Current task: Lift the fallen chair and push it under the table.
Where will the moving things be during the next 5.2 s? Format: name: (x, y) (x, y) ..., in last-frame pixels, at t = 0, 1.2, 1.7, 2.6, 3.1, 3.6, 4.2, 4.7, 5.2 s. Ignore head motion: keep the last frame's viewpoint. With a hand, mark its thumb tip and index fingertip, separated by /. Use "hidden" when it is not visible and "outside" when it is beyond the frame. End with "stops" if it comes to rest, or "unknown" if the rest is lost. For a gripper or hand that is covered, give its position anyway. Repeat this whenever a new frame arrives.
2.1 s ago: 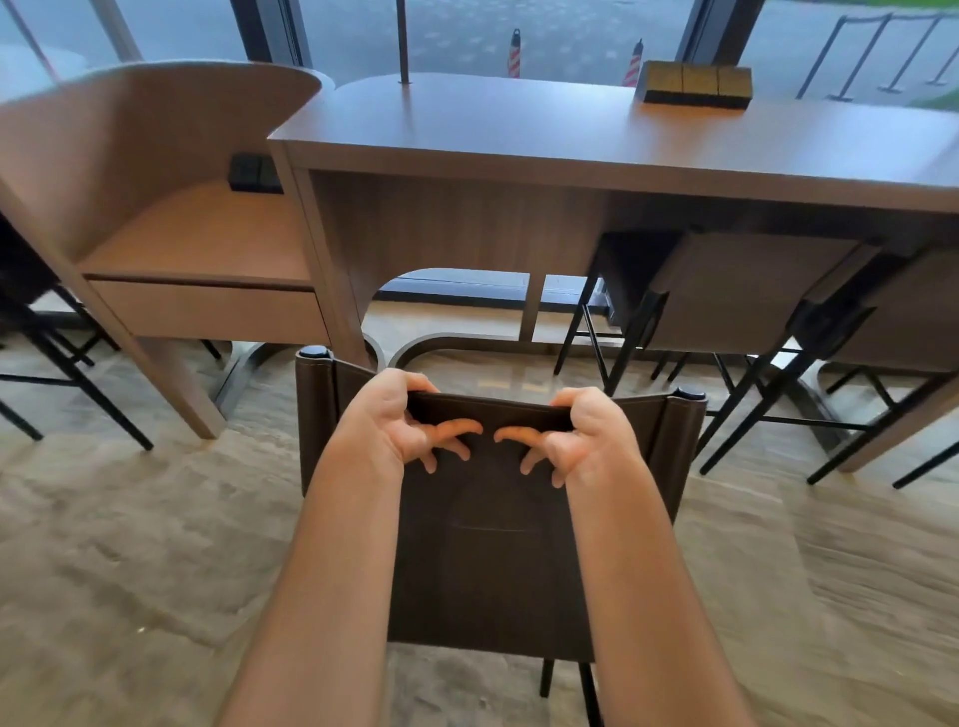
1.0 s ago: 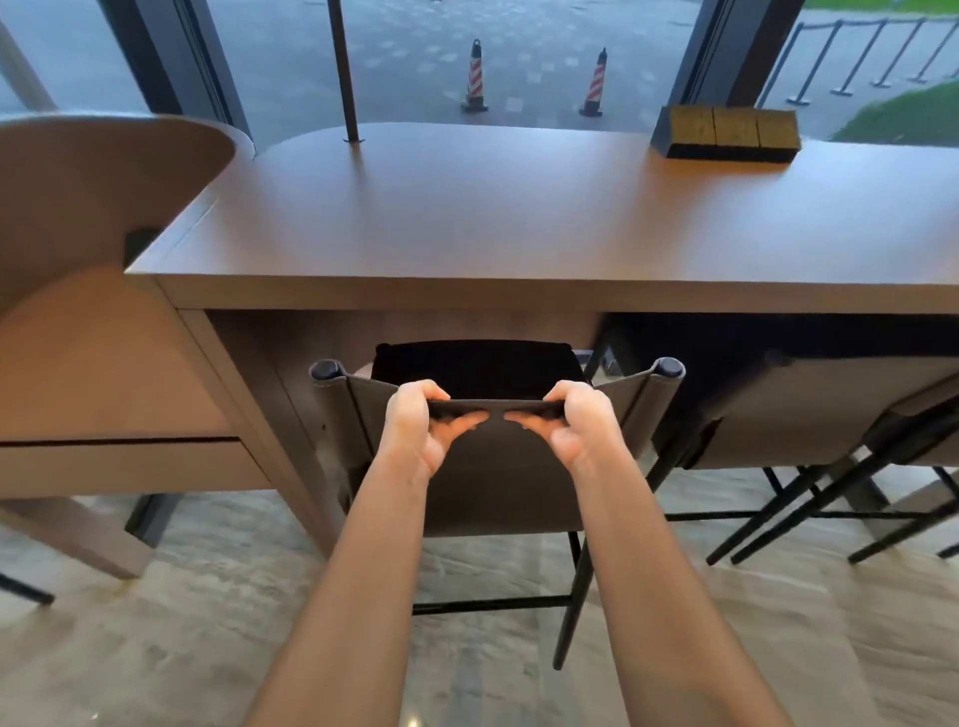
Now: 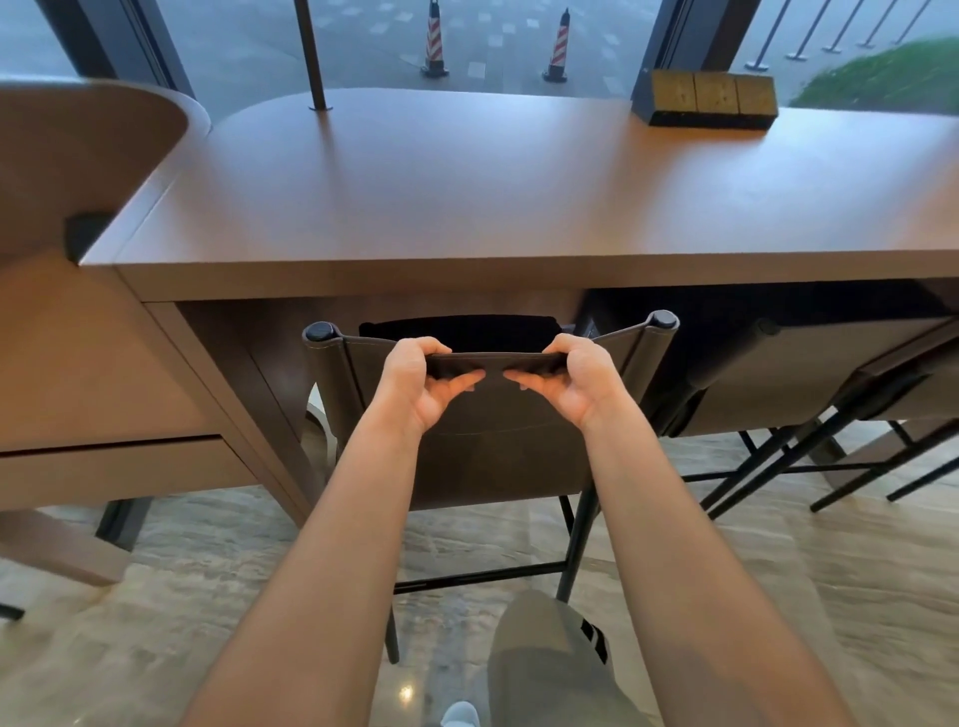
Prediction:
brown leather bar chair with black legs: (491, 450) (473, 445) (474, 457) (462, 430) (431, 415) (431, 415) (431, 415) hidden hidden
left hand: (455, 354)/(456, 347) (433, 377)/(432, 364) (432, 419)/(438, 401) (424, 379)/(427, 371) (507, 402)/(521, 403) (865, 576)/(882, 574) outside outside outside
right hand: (534, 357)/(538, 343) (511, 383)/(512, 364) (513, 428)/(511, 403) (501, 371)/(510, 383) (641, 421)/(598, 425) outside outside outside unknown

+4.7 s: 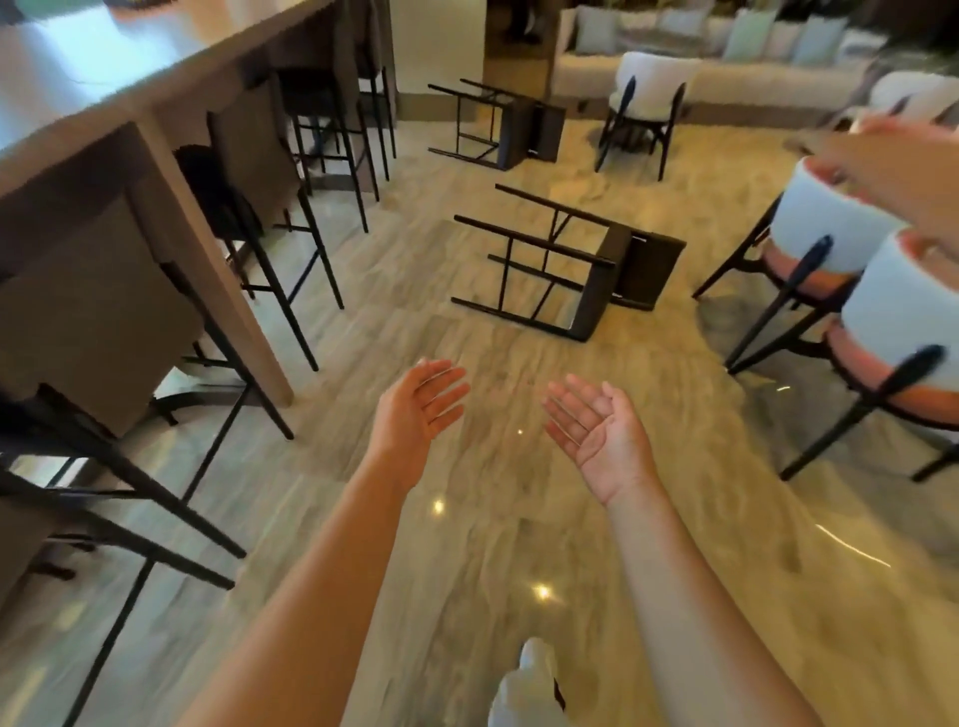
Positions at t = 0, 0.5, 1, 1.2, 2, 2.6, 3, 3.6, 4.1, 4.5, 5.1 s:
left hand: (428, 362)/(456, 363) (590, 258)/(607, 263) (640, 205)/(653, 211) (657, 176)/(667, 184) (722, 143)/(729, 147) (706, 145)/(706, 150) (711, 151)/(714, 154) (702, 197)/(700, 197) (670, 259)/(667, 263) (659, 273)/(654, 278) (655, 263)/(649, 276)
right hand: (601, 383)/(565, 379) (714, 283)/(682, 284) (736, 240)/(711, 240) (745, 215)/(723, 214) (780, 166)/(762, 167) (761, 160)/(746, 162) (762, 163)/(749, 165) (733, 204)/(726, 204) (696, 259)/(686, 261) (673, 275)/(668, 274) (670, 267)/(669, 279)

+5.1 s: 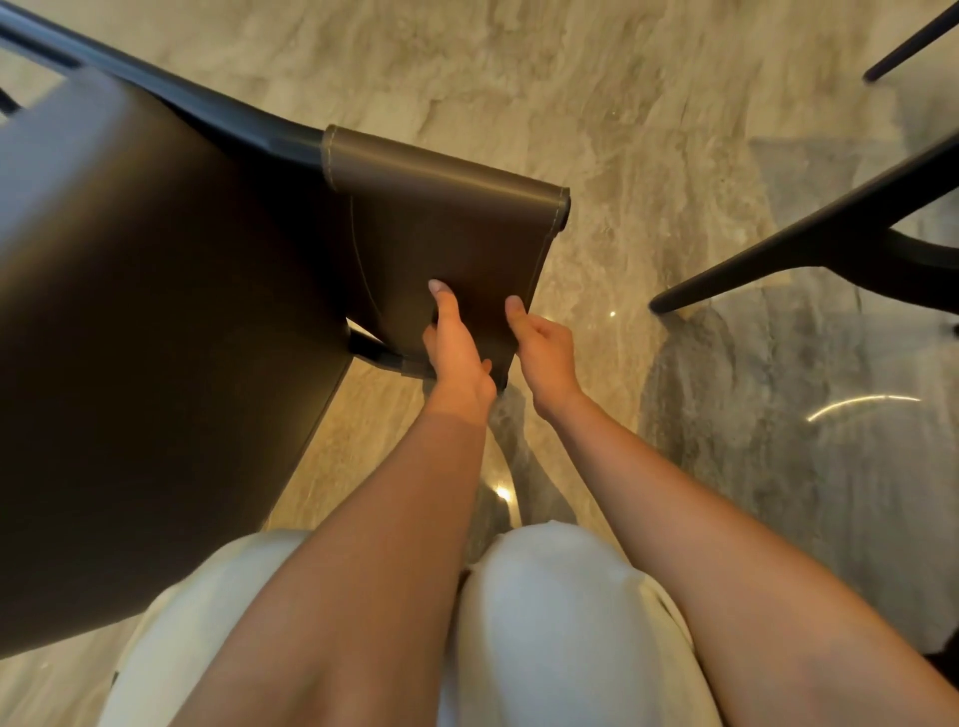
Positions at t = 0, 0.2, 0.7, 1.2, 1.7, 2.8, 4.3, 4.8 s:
brown leather bar chair with black legs: (217, 322) (215, 323) (193, 311) outside hidden hidden hidden hidden
left hand: (440, 280)/(445, 308) (433, 273)/(409, 308) (412, 237)/(380, 287) outside/(216, 138) unknown
right hand: (507, 294)/(506, 348) (508, 295)/(507, 342) (497, 265)/(500, 325) (355, 33)/(359, 133) unknown

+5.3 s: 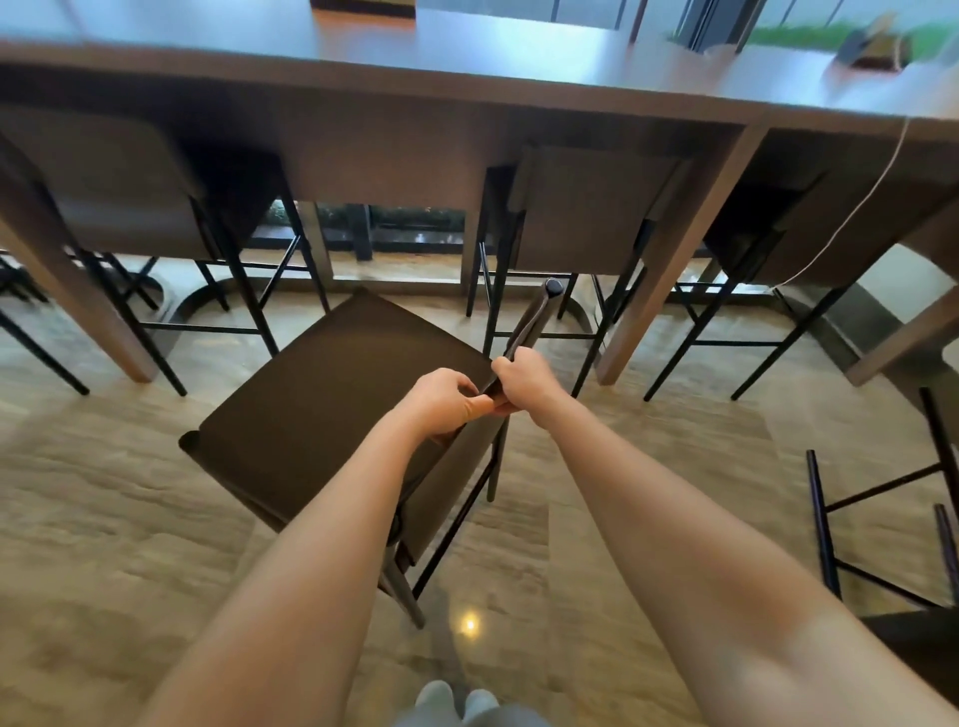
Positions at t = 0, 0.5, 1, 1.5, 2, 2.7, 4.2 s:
brown leather bar chair with black legs: (390, 427) (424, 407) (451, 409) (466, 415) (462, 418) (453, 412) (341, 337)
left hand: (494, 392)/(481, 391) (490, 380)/(490, 380) (495, 379)/(492, 384) (526, 368)/(534, 377) (419, 388)/(427, 398) (441, 384)/(432, 408) (280, 276)/(270, 277)
right hand: (498, 362)/(497, 371) (500, 351)/(499, 367) (501, 350)/(497, 374) (501, 363)/(502, 375) (493, 370)/(490, 364) (488, 353)/(487, 351) (351, 249)/(344, 246)

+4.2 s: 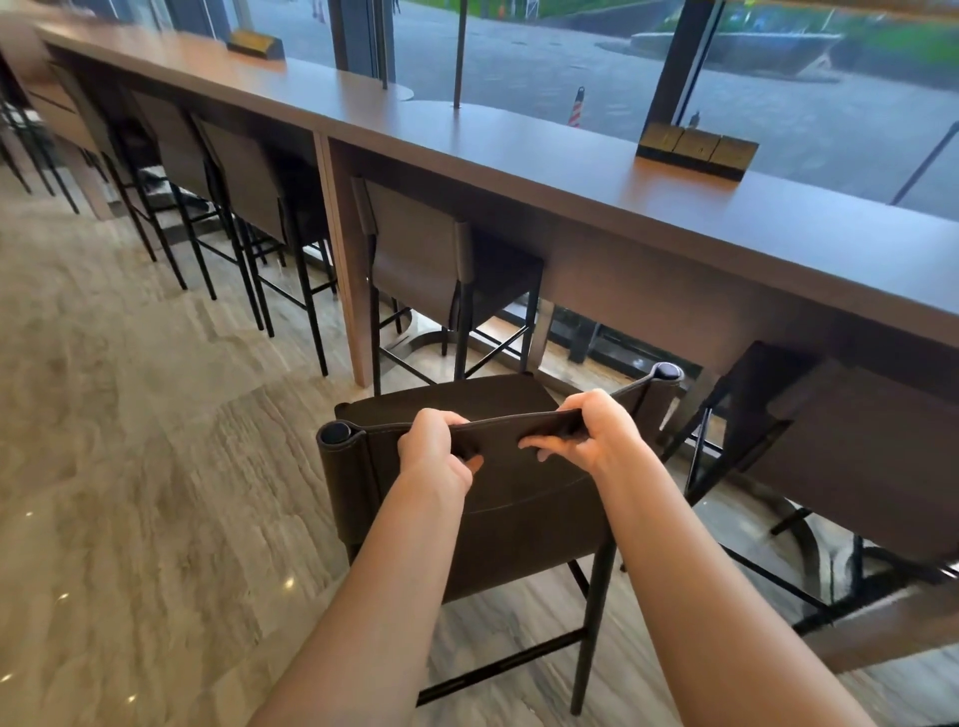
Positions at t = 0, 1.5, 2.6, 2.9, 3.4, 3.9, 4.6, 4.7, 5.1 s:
brown leather bar chair with black legs: (494, 517) (491, 479) (591, 438) (604, 417) (609, 390) (591, 383) (586, 399) stops
left hand: (469, 430)/(461, 424) (459, 323)/(456, 317) (603, 277)/(602, 279) (619, 259)/(619, 256) (618, 244)/(621, 237) (605, 246)/(609, 243) (589, 271)/(591, 268) (587, 273)/(588, 270) (577, 279)/(580, 273)
right hand: (555, 424)/(550, 414) (527, 329)/(533, 321) (666, 302)/(675, 294) (677, 280)/(687, 273) (670, 266)/(683, 266) (654, 267)/(663, 268) (641, 291)/(652, 302) (636, 296)/(648, 305) (628, 312)/(639, 317)

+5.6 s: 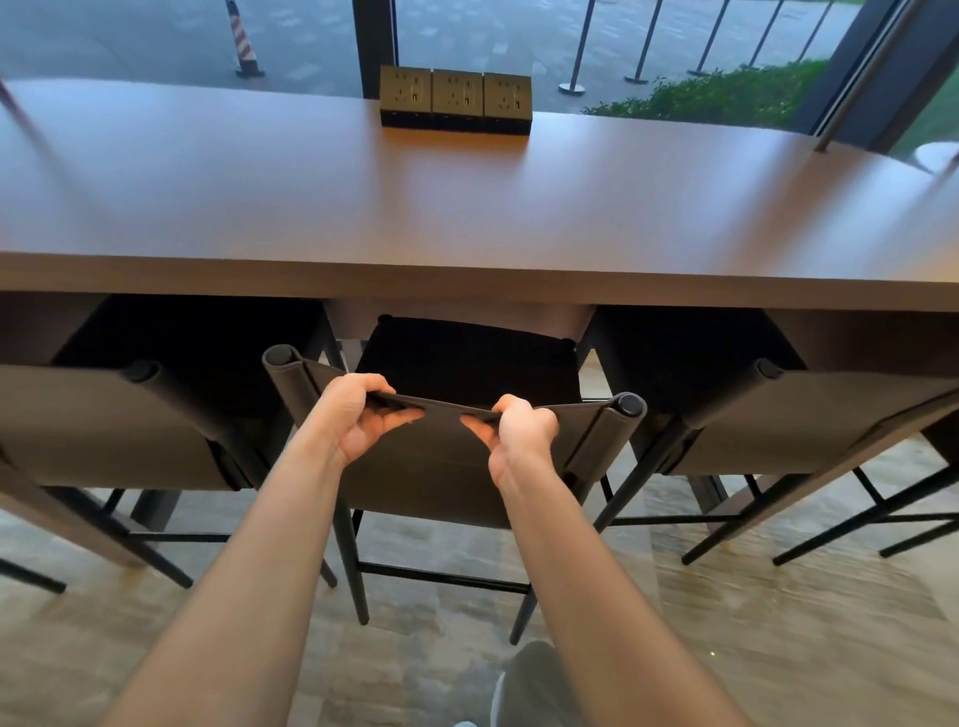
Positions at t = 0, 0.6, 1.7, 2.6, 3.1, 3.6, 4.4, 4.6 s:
brown leather bar chair with black legs: (447, 465) (445, 466) (452, 432) (431, 410) (431, 410) (431, 410) hidden hidden
left hand: (398, 392)/(399, 382) (394, 422)/(398, 408) (413, 347)/(415, 357) (603, 391)/(621, 398) outside outside unknown
right hand: (490, 411)/(522, 404) (484, 438)/(505, 423) (497, 368)/(513, 381) (753, 453)/(716, 438) outside outside unknown

